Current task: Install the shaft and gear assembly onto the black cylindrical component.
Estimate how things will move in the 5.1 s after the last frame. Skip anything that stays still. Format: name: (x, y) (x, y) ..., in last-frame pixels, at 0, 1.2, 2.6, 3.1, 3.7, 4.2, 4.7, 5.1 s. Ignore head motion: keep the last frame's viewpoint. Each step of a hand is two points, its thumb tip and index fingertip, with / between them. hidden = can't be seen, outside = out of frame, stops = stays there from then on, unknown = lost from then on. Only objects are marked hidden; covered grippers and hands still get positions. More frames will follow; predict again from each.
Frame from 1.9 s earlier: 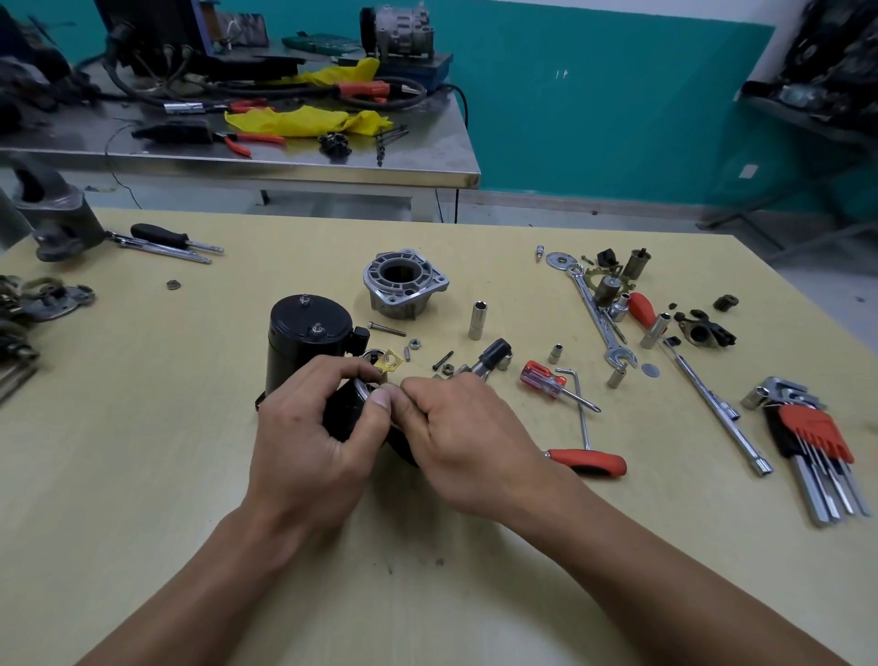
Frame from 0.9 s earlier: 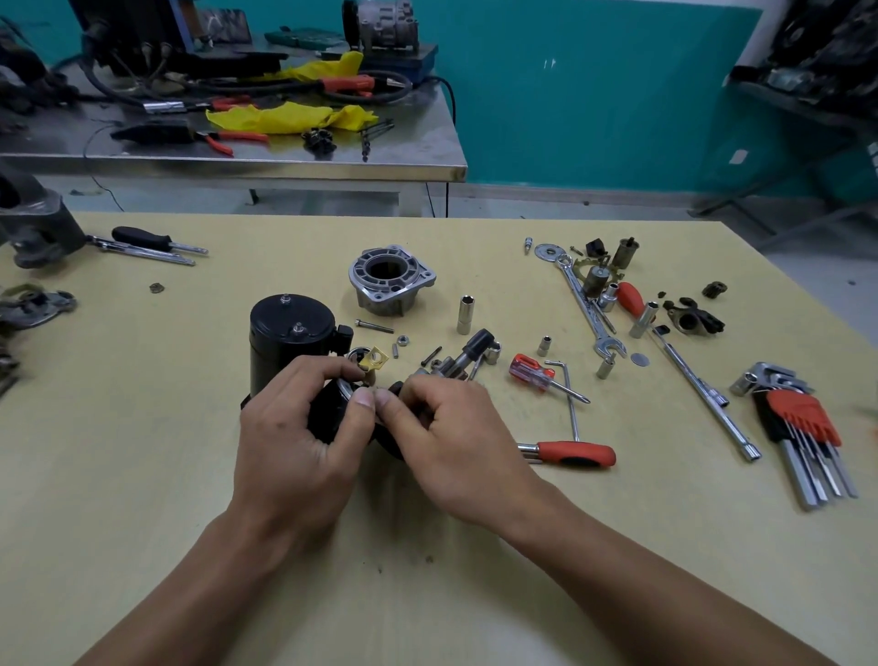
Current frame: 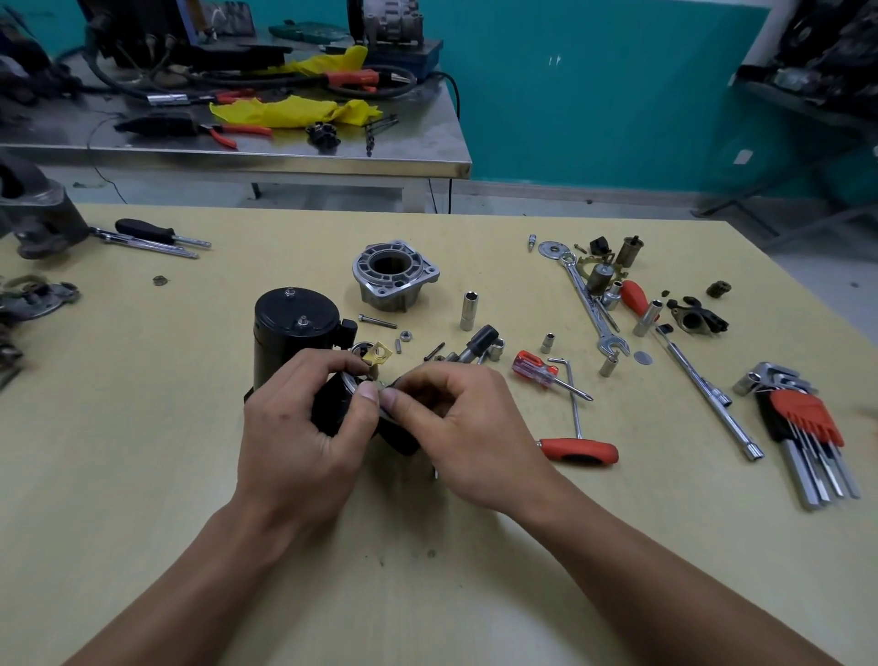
left hand: (362, 378)/(367, 368) (362, 377)/(366, 366) (351, 366)/(362, 363) (348, 369)/(361, 367) (373, 389)/(368, 368) stops
right hand: (383, 389)/(383, 407) (391, 391)/(383, 408) (397, 409)/(383, 382) (393, 413)/(380, 389) (394, 393)/(374, 398) (391, 396)/(394, 422) (380, 389)/(407, 422) (385, 394)/(399, 421)

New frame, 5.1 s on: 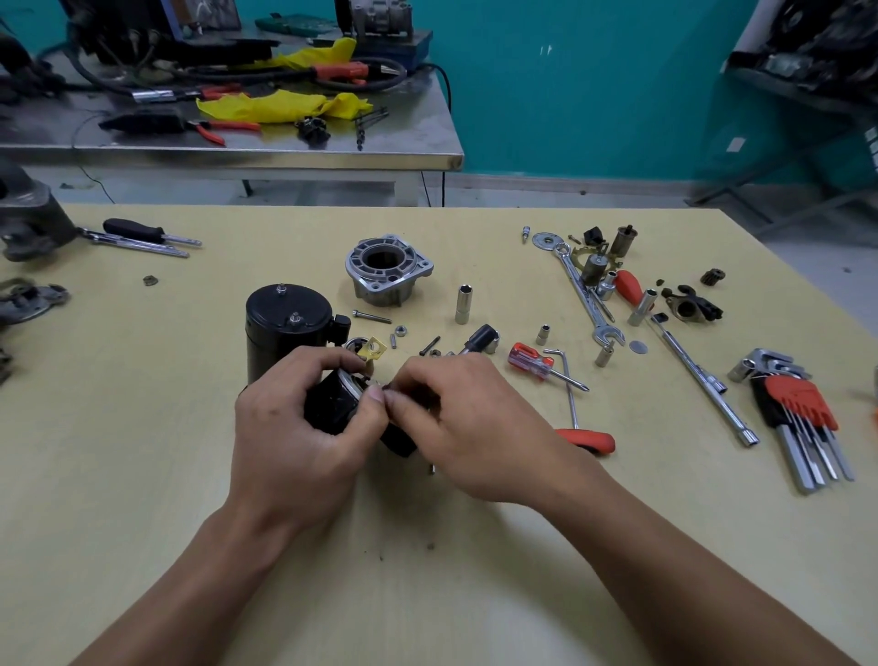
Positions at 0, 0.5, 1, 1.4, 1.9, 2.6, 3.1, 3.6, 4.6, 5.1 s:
right hand: (380, 389)/(395, 416) (396, 407)/(394, 420) (386, 390)/(417, 429) (379, 386)/(420, 424) (380, 384)/(406, 421) (381, 387)/(399, 418) (392, 406)/(383, 414) (390, 409)/(374, 413) (382, 397)/(381, 420) (388, 402)/(374, 407)

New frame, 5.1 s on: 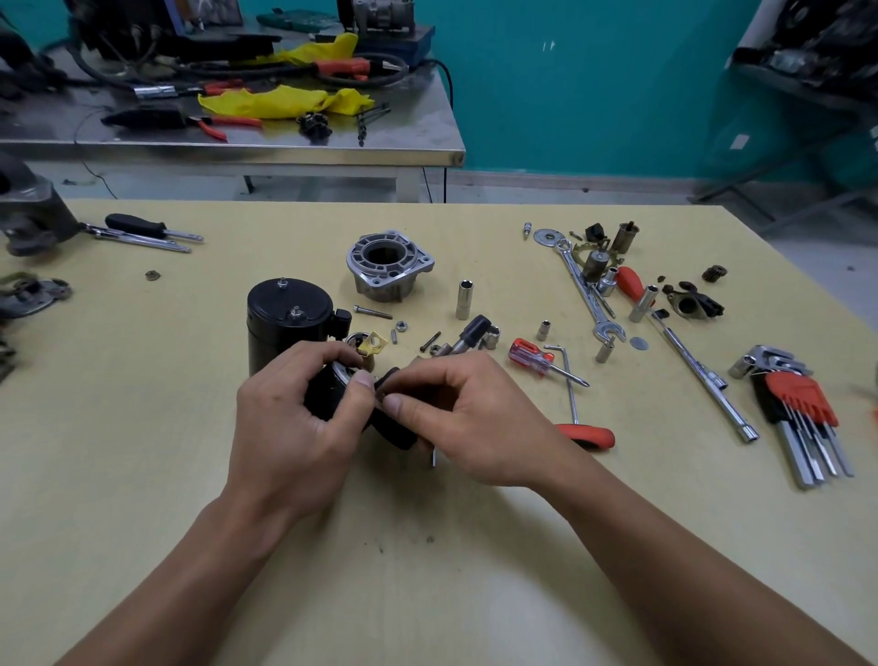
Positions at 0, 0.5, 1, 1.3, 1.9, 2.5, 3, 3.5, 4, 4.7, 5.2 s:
left hand: (362, 368)/(367, 360) (369, 375)/(370, 364) (366, 390)/(372, 373) (367, 387)/(369, 374) (365, 394)/(366, 376) (366, 399)/(369, 370) (369, 399)/(369, 369) (373, 399)/(370, 370) (369, 394)/(368, 371) stops
right hand: (388, 396)/(374, 400) (394, 393)/(390, 412) (392, 407)/(385, 423) (390, 406)/(385, 423) (386, 407)/(387, 422) (388, 413)/(394, 438) (397, 416)/(394, 434) (392, 410)/(414, 440) (380, 397)/(416, 436) (377, 398)/(421, 444) (381, 399)/(395, 422)

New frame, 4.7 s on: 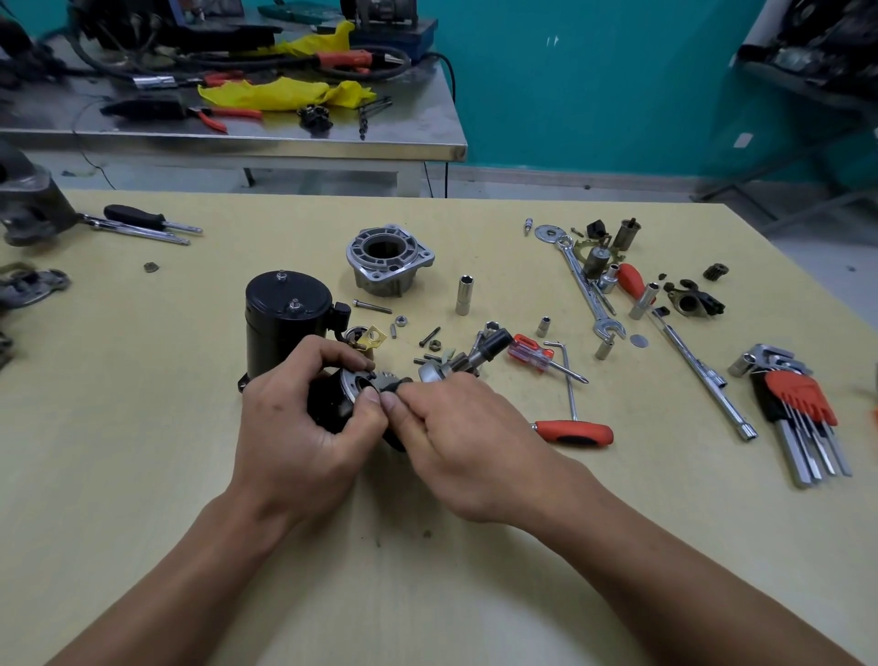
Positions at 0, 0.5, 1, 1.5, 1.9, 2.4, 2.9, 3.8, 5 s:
shaft and gear assembly with black cylinder: (383, 395) (379, 395) (385, 399) (382, 397) (384, 395) (386, 397) (385, 396) (388, 399) (416, 398)
silver L-shaped hex key: (569, 382) (569, 382) (569, 382) (569, 382) (569, 382) (569, 382) (569, 382) (569, 382) (570, 311)
right hand: (375, 392)/(419, 439) (379, 393)/(393, 416) (389, 409)/(389, 425) (380, 394)/(412, 426) (383, 390)/(402, 422) (387, 400)/(405, 429) (385, 392)/(400, 421) (384, 405)/(388, 418) (565, 270)/(563, 274)

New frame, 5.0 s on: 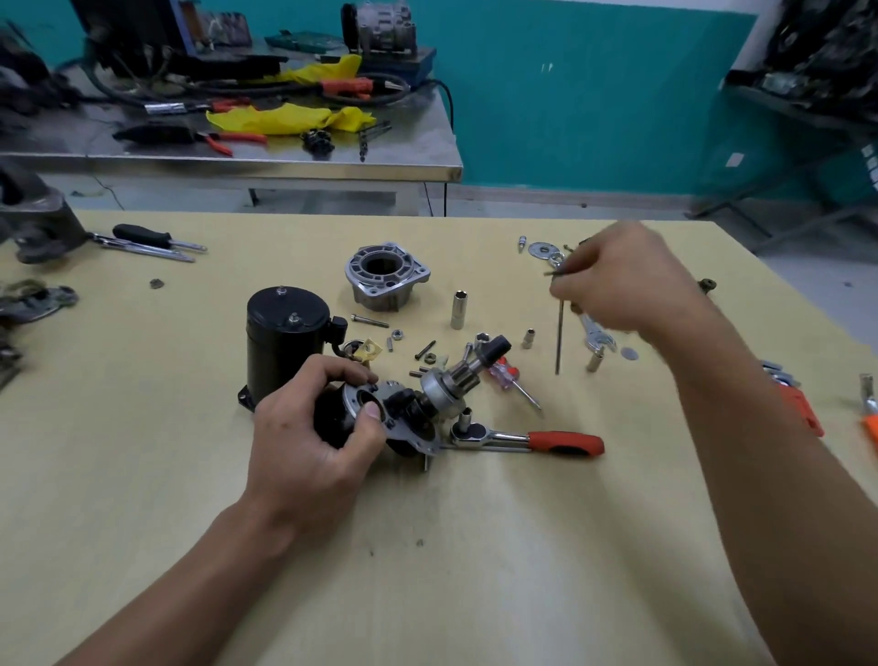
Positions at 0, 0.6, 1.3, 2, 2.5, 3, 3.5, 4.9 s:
silver L-shaped hex key: (560, 324) (434, 342) (425, 347) (422, 341) (424, 346) (426, 356) (426, 346) (421, 344)
right hand: (553, 285)/(552, 289) (467, 315)/(459, 323) (460, 316)/(452, 326) (450, 294)/(475, 335) (446, 290)/(427, 315) (454, 293)/(451, 316) (451, 288)/(434, 310) (444, 303)/(435, 310)

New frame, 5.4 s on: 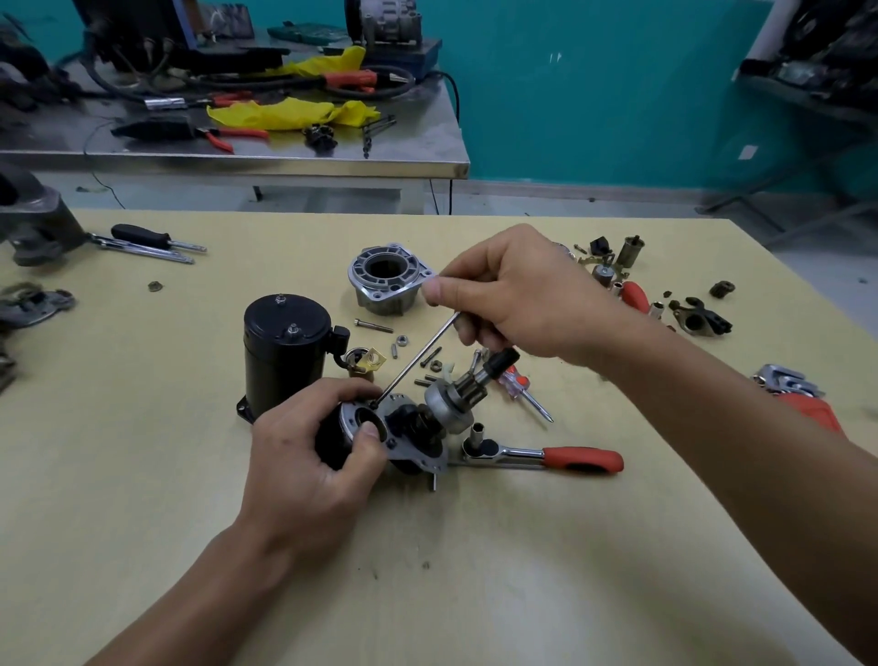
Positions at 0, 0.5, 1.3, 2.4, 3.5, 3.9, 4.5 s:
silver L-shaped hex key: (424, 352) (412, 358) (408, 371) (418, 356) (411, 362) (414, 366) (408, 363)
left hand: (366, 422)/(382, 391) (359, 443)/(402, 371) (391, 418)/(401, 352) (364, 431)/(380, 388) (360, 423)/(378, 391) (360, 420)/(382, 396) (364, 420)/(393, 389)
right hand: (427, 285)/(431, 309) (415, 311)/(416, 321) (409, 317)/(418, 332) (393, 293)/(414, 318) (421, 305)/(431, 319) (411, 336)/(422, 342) (387, 328)/(418, 314)

